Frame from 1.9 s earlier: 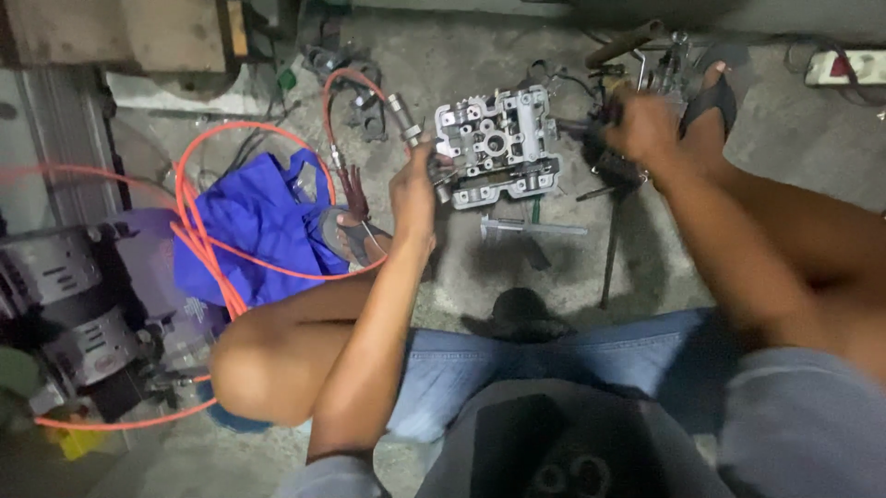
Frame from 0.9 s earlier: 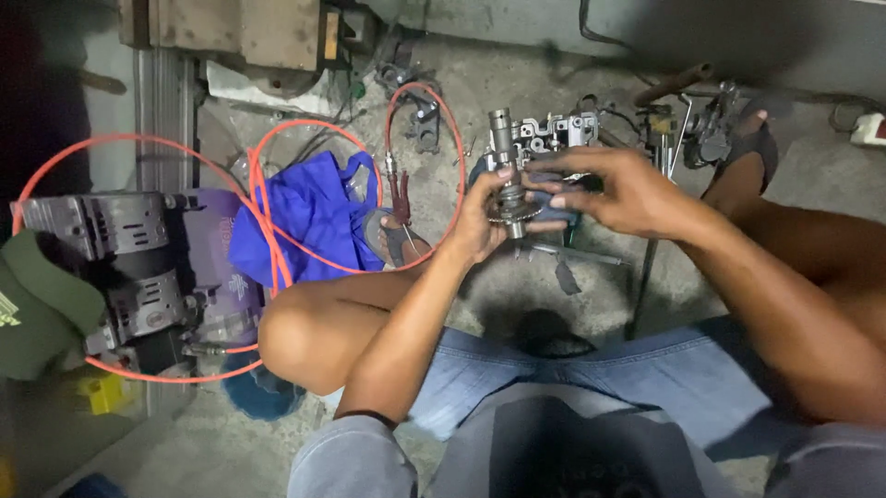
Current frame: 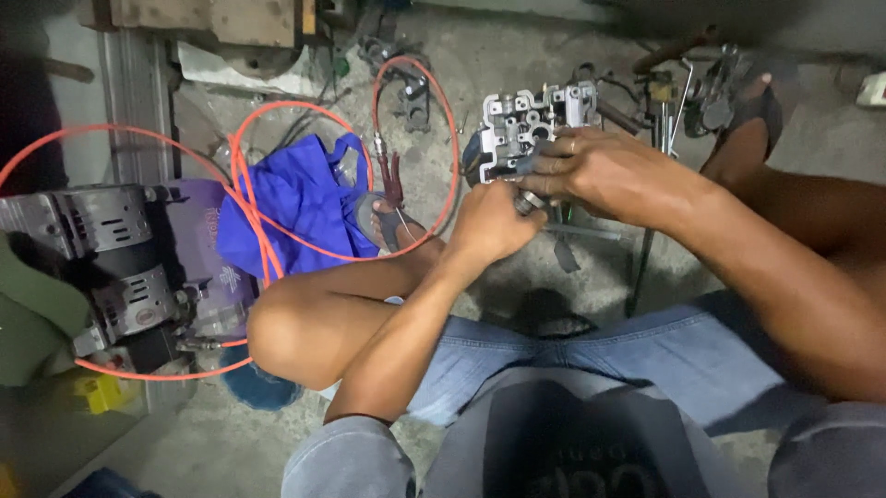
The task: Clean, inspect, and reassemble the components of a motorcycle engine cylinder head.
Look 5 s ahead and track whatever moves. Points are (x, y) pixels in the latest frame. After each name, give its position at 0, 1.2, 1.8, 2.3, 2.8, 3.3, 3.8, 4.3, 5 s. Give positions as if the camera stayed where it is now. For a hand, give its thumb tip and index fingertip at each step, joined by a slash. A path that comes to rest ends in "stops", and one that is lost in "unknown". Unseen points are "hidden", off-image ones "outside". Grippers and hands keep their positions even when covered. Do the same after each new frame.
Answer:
steel camshaft with sprocket: (533, 198) (532, 155) (521, 175) (508, 178) (509, 171) (509, 171) (547, 201) (497, 181) (471, 137)
dark blue-grey rag: (526, 169) (553, 138) (562, 123) (517, 150) (512, 161) (521, 162) (544, 163) (527, 144) (544, 187)
left hand: (541, 211)/(518, 211) (498, 116)/(508, 119) (472, 135)/(505, 157) (480, 160)/(497, 175) (476, 157)/(493, 174) (478, 150)/(492, 166) (532, 174)/(538, 188) (482, 159)/(498, 176) (464, 148)/(485, 154)
right hand: (555, 196)/(526, 189) (549, 169)/(545, 141) (553, 144)/(564, 106) (533, 195)/(524, 177) (531, 194)/(534, 195) (525, 164)/(522, 154) (522, 163)/(516, 146) (515, 196)/(505, 174) (595, 118)/(579, 118)

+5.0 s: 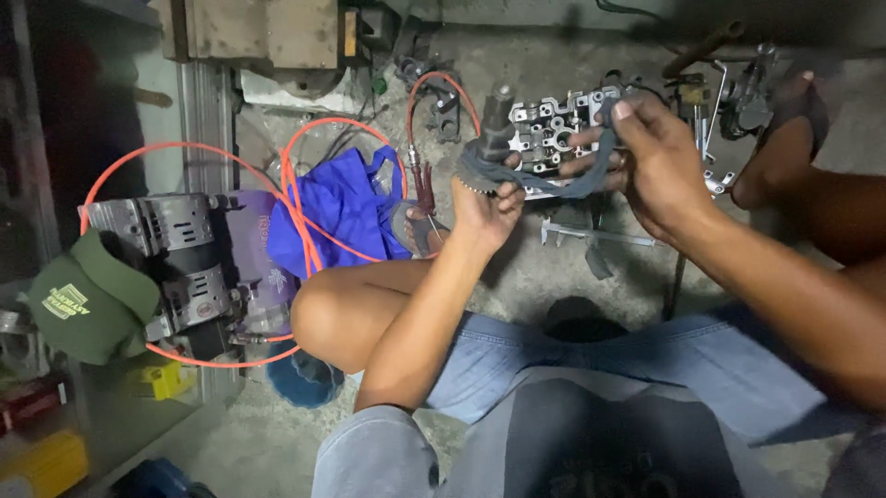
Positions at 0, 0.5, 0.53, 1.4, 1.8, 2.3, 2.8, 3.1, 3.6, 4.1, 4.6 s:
steel camshaft with sprocket: (491, 138) (478, 149) (478, 153) (526, 115) (560, 100) (542, 112) (531, 130) (532, 137) (520, 133) (569, 165) (531, 152)
dark blue-grey rag: (561, 183) (541, 147) (553, 142) (534, 163) (566, 129) (597, 78) (543, 144) (525, 146) (523, 132) (580, 142) (527, 175)
left hand: (485, 149)/(505, 154) (481, 147)/(503, 146) (483, 146)/(504, 148) (531, 143)/(527, 152) (487, 110)/(527, 112) (480, 96)/(501, 116) (511, 109)/(535, 123) (485, 112)/(502, 125) (485, 117)/(507, 127) (519, 106)/(520, 144) (484, 113)/(492, 126)
right hand: (606, 112)/(593, 115) (611, 128)/(603, 134) (629, 114)/(620, 122) (529, 158)/(525, 123) (549, 128)/(568, 102) (606, 89)/(600, 65) (567, 145)/(544, 123) (552, 165)/(542, 159) (548, 154)/(524, 122) (577, 129)/(574, 106) (554, 164)/(563, 140)

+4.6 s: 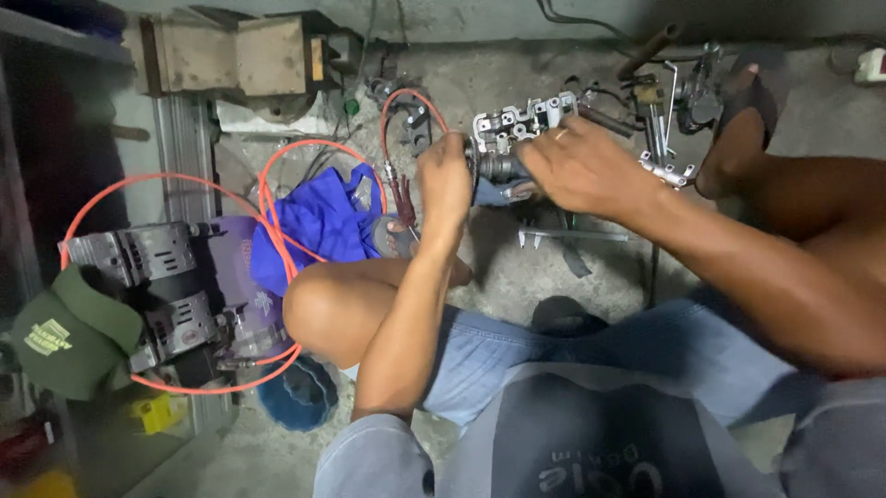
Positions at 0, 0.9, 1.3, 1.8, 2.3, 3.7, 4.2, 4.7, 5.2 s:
steel camshaft with sprocket: (501, 167) (477, 145) (488, 130) (503, 158) (531, 155) (527, 133) (476, 140) (494, 153) (483, 152)
dark blue-grey rag: (498, 190) (556, 125) (566, 98) (563, 172) (581, 101) (538, 131) (559, 111) (529, 148) (557, 143)
left hand: (452, 133)/(462, 144) (436, 127)/(465, 137) (457, 149)/(468, 144) (454, 136)/(475, 154) (494, 145)/(521, 151) (505, 150)/(522, 148) (422, 124)/(512, 100) (449, 122)/(519, 117) (450, 128)/(516, 124)
right hand: (523, 177)/(530, 154) (635, 90)/(625, 83) (591, 113)/(570, 83) (530, 111)/(559, 156) (553, 87)/(568, 120) (538, 161)/(518, 160) (578, 126)/(574, 112) (534, 172)/(526, 173) (571, 136)/(573, 111)

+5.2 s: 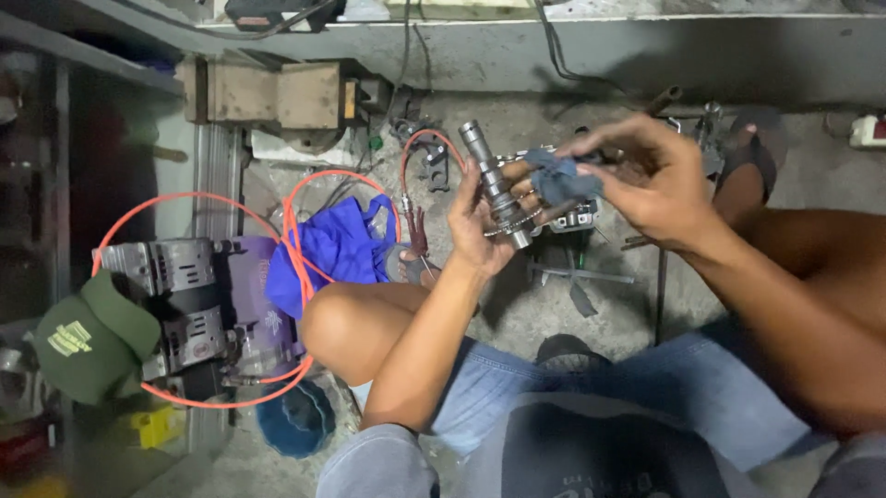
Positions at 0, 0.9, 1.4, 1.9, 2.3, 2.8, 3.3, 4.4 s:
steel camshaft with sprocket: (496, 185) (531, 216) (519, 205) (513, 192) (519, 202) (521, 206) (504, 219) (484, 243)
dark blue-grey rag: (562, 180) (552, 181) (535, 206) (535, 213) (529, 235) (531, 211) (544, 224) (523, 269)
left hand: (467, 163)/(526, 162) (528, 172)/(541, 184) (512, 170)/(537, 164) (502, 160)/(535, 145) (505, 155)/(529, 172) (496, 152)/(533, 178) (477, 162)/(500, 198) (469, 191)/(477, 238)
right hand: (575, 175)/(577, 153) (552, 171)/(548, 159) (530, 205)/(527, 195) (528, 213)/(523, 196) (536, 225)/(521, 216) (551, 212)/(546, 206) (570, 213)/(552, 221) (556, 304)/(534, 283)

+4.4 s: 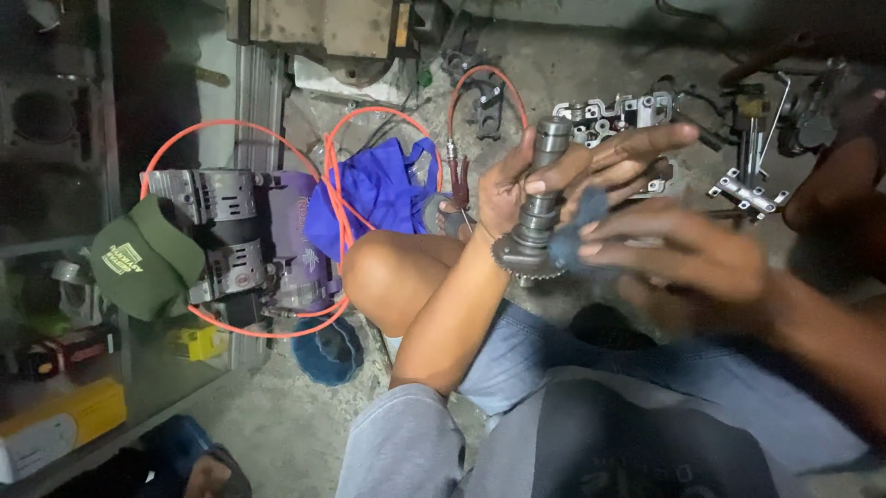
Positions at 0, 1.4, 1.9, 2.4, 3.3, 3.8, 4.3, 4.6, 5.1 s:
steel camshaft with sprocket: (540, 201) (552, 162) (554, 156) (544, 154) (550, 151) (581, 160) (562, 147) (542, 149) (558, 162)
dark blue-grey rag: (581, 235) (622, 188) (592, 183) (579, 171) (576, 164) (607, 175) (613, 127) (601, 173) (626, 169)
left hand: (531, 136)/(532, 193) (509, 105)/(536, 125) (509, 116)/(541, 124) (487, 123)/(524, 105) (549, 127)/(568, 125) (563, 136)/(565, 122) (537, 131)/(545, 122) (507, 129)/(529, 116) (548, 134)/(550, 135)
right hand: (614, 279)/(593, 252) (600, 190)/(597, 177) (613, 203)/(598, 176) (594, 183)/(603, 167) (585, 213)/(596, 170) (605, 190)/(616, 184) (620, 183)/(600, 144) (609, 216)/(602, 203) (628, 217)/(635, 185)

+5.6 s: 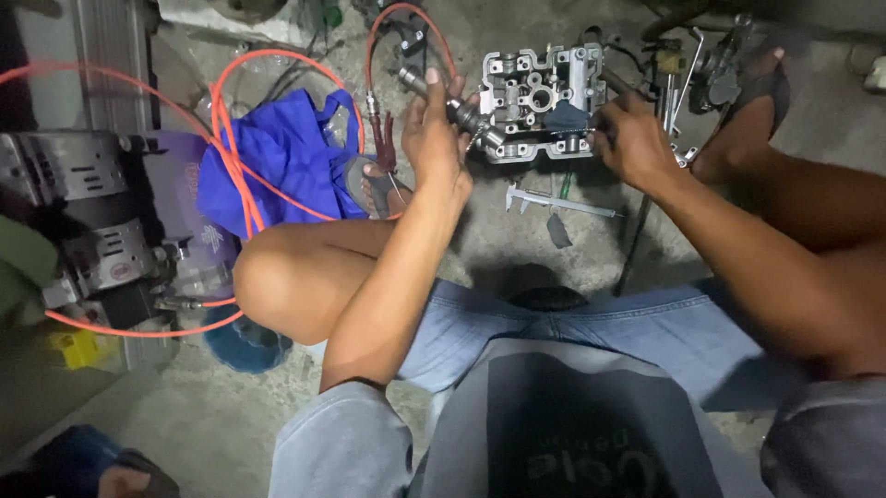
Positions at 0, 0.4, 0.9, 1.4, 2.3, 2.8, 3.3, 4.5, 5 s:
steel camshaft with sprocket: (454, 109) (460, 111) (469, 113) (505, 127) (515, 118) (521, 111) stops
dark blue-grey rag: (569, 119) (569, 119) (608, 166) (630, 159) stops
left hand: (433, 72)/(438, 82) (449, 74)/(451, 85) (478, 87)/(470, 91) (514, 112)/(494, 107) (472, 114)/(482, 107) (511, 152)/(514, 128) (509, 152)/(510, 141) (510, 147)/(508, 140) (501, 147)/(508, 140)
right hand: (594, 138)/(596, 123) (605, 136)/(597, 126) (621, 188)/(631, 176) (527, 186)/(533, 171) (518, 159)/(513, 173) (510, 160)/(517, 161) (541, 158)/(544, 147) (554, 156)/(548, 149) (554, 154)/(546, 149)

